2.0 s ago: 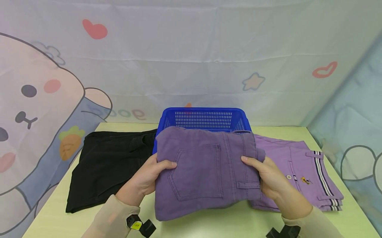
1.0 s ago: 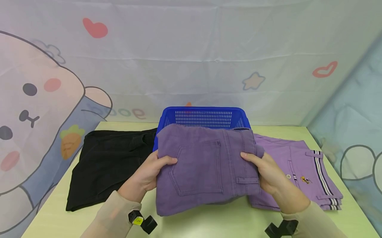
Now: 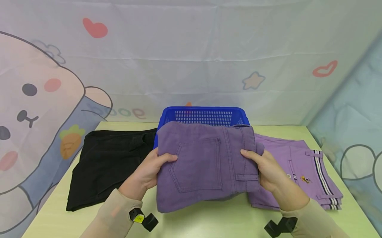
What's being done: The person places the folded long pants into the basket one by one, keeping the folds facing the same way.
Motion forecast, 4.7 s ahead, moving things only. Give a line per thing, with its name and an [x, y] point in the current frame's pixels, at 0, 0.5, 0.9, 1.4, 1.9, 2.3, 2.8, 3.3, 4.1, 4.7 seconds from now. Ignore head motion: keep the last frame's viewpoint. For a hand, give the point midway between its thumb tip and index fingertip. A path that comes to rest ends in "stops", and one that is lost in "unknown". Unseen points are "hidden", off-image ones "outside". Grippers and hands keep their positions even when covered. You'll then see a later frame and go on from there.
folded dark purple pants: [208, 164] [208, 161] [208, 160] [208, 159] [208, 157] [208, 156] [208, 156] [208, 153] stops
left hand: [178, 150] [178, 147] [178, 147] [178, 146] stops
right hand: [235, 147] [235, 144] [233, 144] [233, 142] [233, 141] [233, 140] [233, 140] [232, 135] stops

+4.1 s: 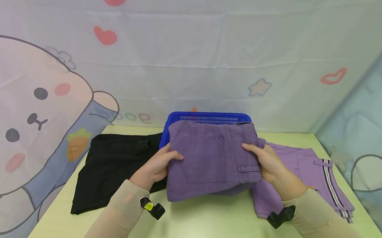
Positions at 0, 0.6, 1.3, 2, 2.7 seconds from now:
folded dark purple pants: [214, 159] [215, 159] [215, 156] [218, 154] [218, 150]
left hand: [184, 148] [184, 148] [183, 143] [184, 141] [184, 138]
right hand: [237, 141] [237, 140] [237, 138] [241, 137] [241, 134]

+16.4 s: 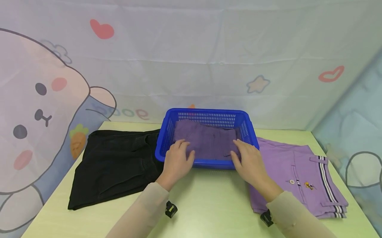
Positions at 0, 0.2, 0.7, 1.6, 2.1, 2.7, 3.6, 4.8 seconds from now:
left hand: [190, 146] [191, 146] [195, 146] [199, 149] [198, 151] [201, 151] [210, 158] [222, 167]
right hand: [229, 145] [230, 147] [232, 148] [245, 151] [249, 152] [255, 153] [263, 157] [272, 161]

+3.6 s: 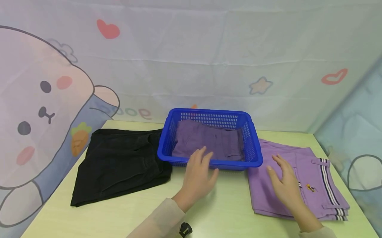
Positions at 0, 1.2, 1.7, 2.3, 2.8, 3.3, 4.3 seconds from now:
left hand: [212, 158] [224, 167] [228, 172] [234, 179] [239, 182] [245, 184] [248, 183]
right hand: [264, 158] [274, 162] [278, 165] [283, 167] [289, 170] [299, 172] [312, 175]

